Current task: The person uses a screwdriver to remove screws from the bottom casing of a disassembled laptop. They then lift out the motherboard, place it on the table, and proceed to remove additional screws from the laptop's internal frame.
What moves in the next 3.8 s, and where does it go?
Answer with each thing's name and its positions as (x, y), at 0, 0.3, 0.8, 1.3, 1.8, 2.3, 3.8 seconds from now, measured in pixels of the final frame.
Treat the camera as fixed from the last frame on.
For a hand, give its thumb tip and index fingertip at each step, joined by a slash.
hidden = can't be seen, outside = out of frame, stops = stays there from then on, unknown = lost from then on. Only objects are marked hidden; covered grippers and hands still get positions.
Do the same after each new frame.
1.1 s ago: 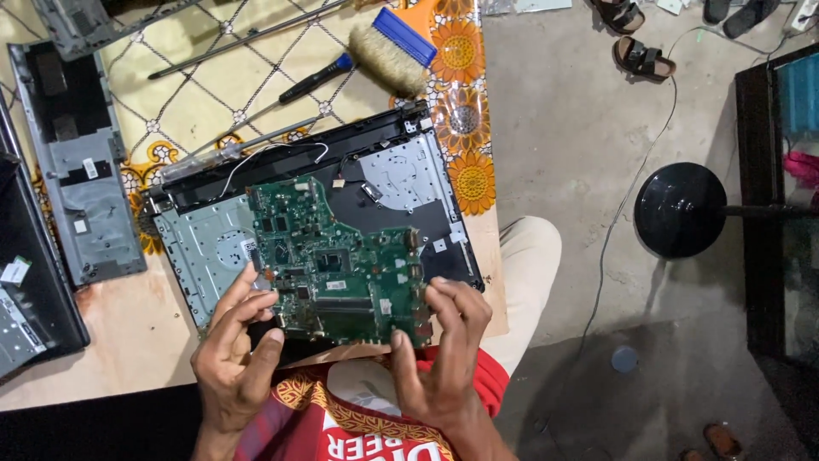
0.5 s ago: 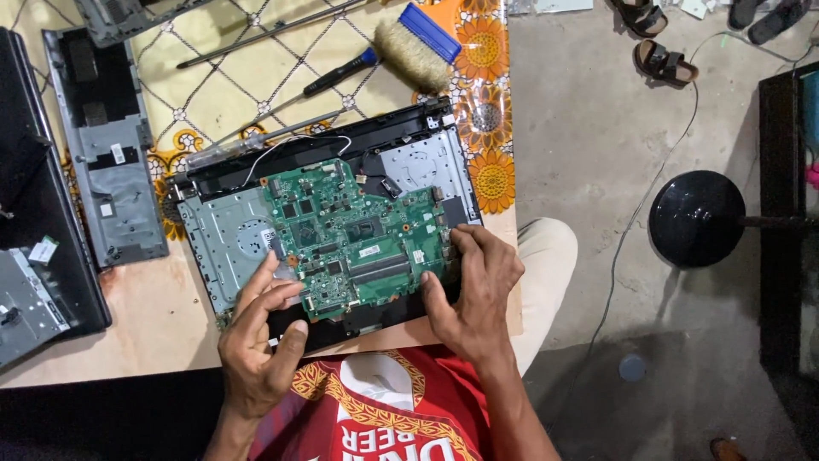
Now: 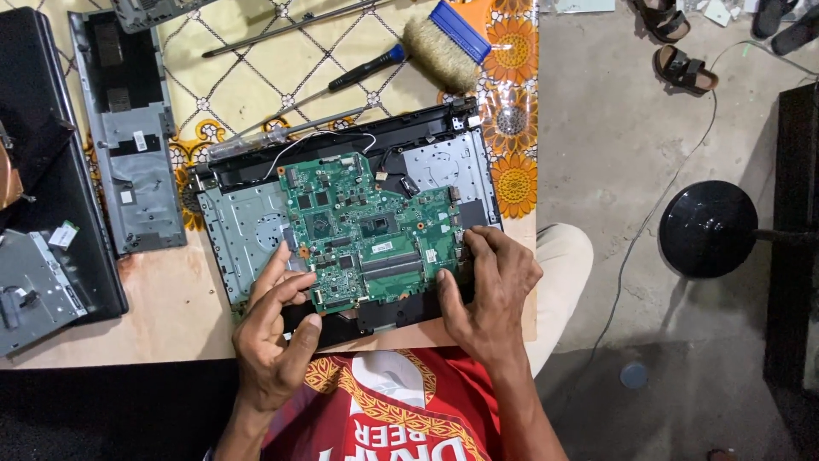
left hand: (314, 318)/(312, 279) (314, 313)/(311, 277) (303, 314)/(312, 279) (303, 314)/(310, 285) (298, 331)/(315, 300) (309, 324)/(316, 297) (317, 294)/(308, 261)
right hand: (444, 276)/(465, 235) (443, 275)/(464, 237) (445, 273)/(465, 242) (445, 269)/(466, 238) (473, 269)/(482, 242) (475, 268)/(482, 241) (473, 256)/(481, 232)

